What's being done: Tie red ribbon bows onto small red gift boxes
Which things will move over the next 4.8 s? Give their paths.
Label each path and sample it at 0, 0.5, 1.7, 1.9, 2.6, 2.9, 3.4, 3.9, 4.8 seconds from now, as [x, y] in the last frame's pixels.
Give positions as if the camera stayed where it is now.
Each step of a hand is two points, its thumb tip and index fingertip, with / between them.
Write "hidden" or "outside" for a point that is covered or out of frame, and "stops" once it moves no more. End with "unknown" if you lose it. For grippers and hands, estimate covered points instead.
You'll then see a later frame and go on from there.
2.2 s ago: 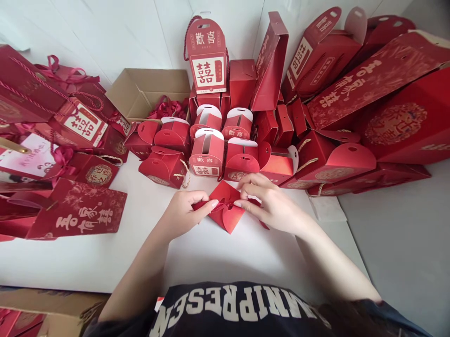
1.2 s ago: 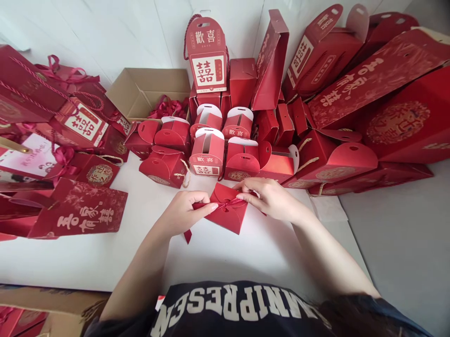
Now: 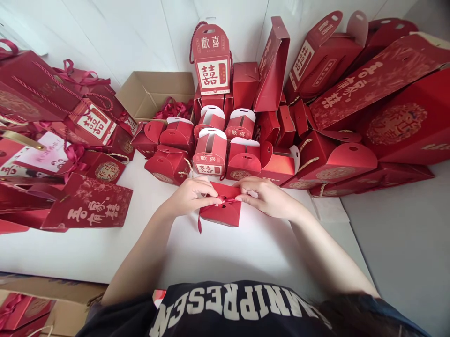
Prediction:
small red gift box: [221, 206] [222, 206] [226, 203] [229, 202] stops
left hand: [222, 202]/[221, 205] [223, 195]/[223, 201] [226, 202]/[224, 197] [209, 204]/[205, 203] [210, 205]/[219, 202] [213, 205]/[214, 207] [225, 203]/[219, 209] [215, 203]/[210, 215] [209, 211]/[209, 218]
right hand: [237, 197]/[248, 202] [238, 195]/[244, 201] [243, 198]/[239, 202] [250, 193]/[251, 199] [245, 201]/[242, 196] [242, 196]/[247, 199] [237, 195]/[244, 199] stops

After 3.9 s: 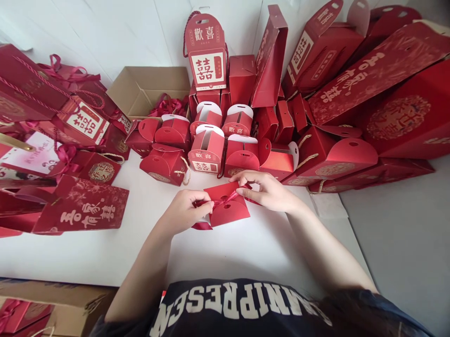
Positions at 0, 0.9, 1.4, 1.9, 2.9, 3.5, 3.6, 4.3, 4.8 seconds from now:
left hand: [213, 202]/[208, 215] [207, 211]/[207, 218] [218, 212]/[217, 218] [218, 219]/[220, 221] [212, 201]/[205, 211] [215, 204]/[203, 216] [213, 202]/[205, 216] [218, 216]/[216, 221] [224, 202]/[222, 203]
right hand: [239, 190]/[245, 194] [237, 191]/[245, 197] [235, 192]/[240, 198] [234, 192]/[238, 197] [243, 184]/[247, 193] [243, 196]/[255, 200] [243, 196]/[253, 200] [240, 195]/[248, 199] [241, 196]/[249, 203]

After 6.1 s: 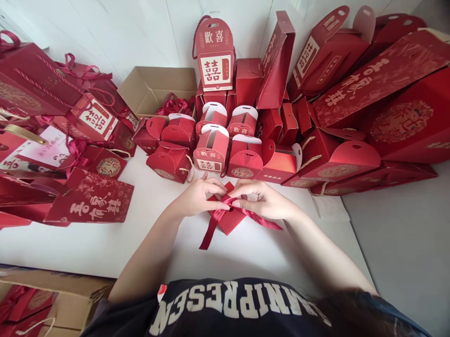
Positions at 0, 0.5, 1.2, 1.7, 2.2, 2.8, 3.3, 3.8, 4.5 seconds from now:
left hand: [230, 209]/[230, 205] [231, 205]/[230, 208] [229, 203]/[229, 209] [228, 204]/[217, 202] [225, 201]/[217, 201] [230, 207]/[222, 201] [223, 204]/[229, 202] [220, 201]/[226, 204] [222, 202]/[224, 208]
right hand: [234, 203]/[226, 203] [231, 203]/[227, 199] [232, 197]/[230, 202] [235, 200]/[235, 199] [230, 202]/[229, 203] [237, 204]/[230, 209] [234, 203]/[232, 202] [232, 205]/[235, 205] [231, 200]/[228, 202]

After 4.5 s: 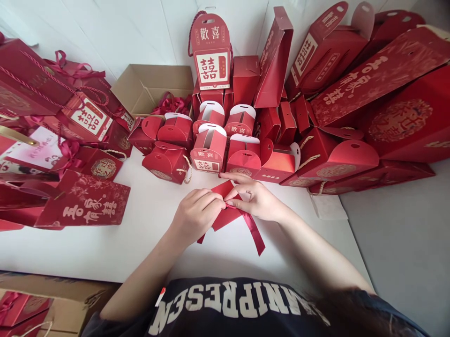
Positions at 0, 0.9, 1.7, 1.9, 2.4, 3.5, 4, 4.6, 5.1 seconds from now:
left hand: [220, 203]/[222, 210] [225, 208]/[226, 214] [219, 201]/[215, 204] [214, 205]/[210, 210] [203, 195]/[197, 210] [217, 234]/[229, 239] [210, 204]/[215, 200] [213, 200]/[213, 204] [220, 202]/[215, 207]
right hand: [229, 202]/[226, 204] [227, 203]/[227, 201] [229, 199]/[231, 203] [238, 193]/[239, 199] [250, 182]/[246, 188] [255, 232]/[261, 231] [248, 202]/[243, 203] [245, 205]/[243, 204] [241, 205]/[241, 207]

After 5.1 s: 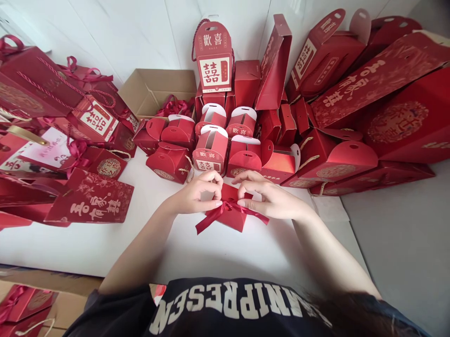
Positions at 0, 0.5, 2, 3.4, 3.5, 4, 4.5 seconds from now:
left hand: [221, 201]/[216, 206] [220, 196]/[212, 204] [222, 194]/[217, 203] [229, 202]/[228, 203] [229, 203]/[229, 203] [231, 208]/[231, 209] [234, 209]/[235, 211]
right hand: [241, 203]/[241, 205] [242, 201]/[247, 207] [241, 191]/[245, 203] [237, 200]/[244, 208] [238, 200]/[242, 207] [239, 203]/[240, 208] [240, 199]/[247, 212]

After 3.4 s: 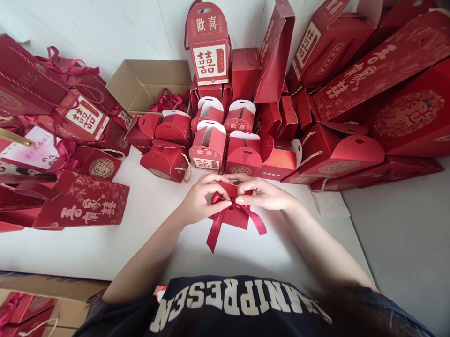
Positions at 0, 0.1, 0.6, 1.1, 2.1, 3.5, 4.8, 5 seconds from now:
small red gift box: [231, 206] [231, 206] [234, 211] [236, 212] [233, 212] [225, 203] [223, 199] [222, 200]
red satin ribbon: [231, 204] [231, 204] [233, 208] [235, 209] [232, 207] [225, 199] [221, 197] [220, 197]
left hand: [228, 202]/[227, 202] [228, 202]/[228, 203] [230, 208]/[230, 209] [233, 209]/[234, 211] [227, 205]/[218, 210] [218, 194]/[204, 202] [204, 206]/[193, 221] [210, 214]/[207, 230]

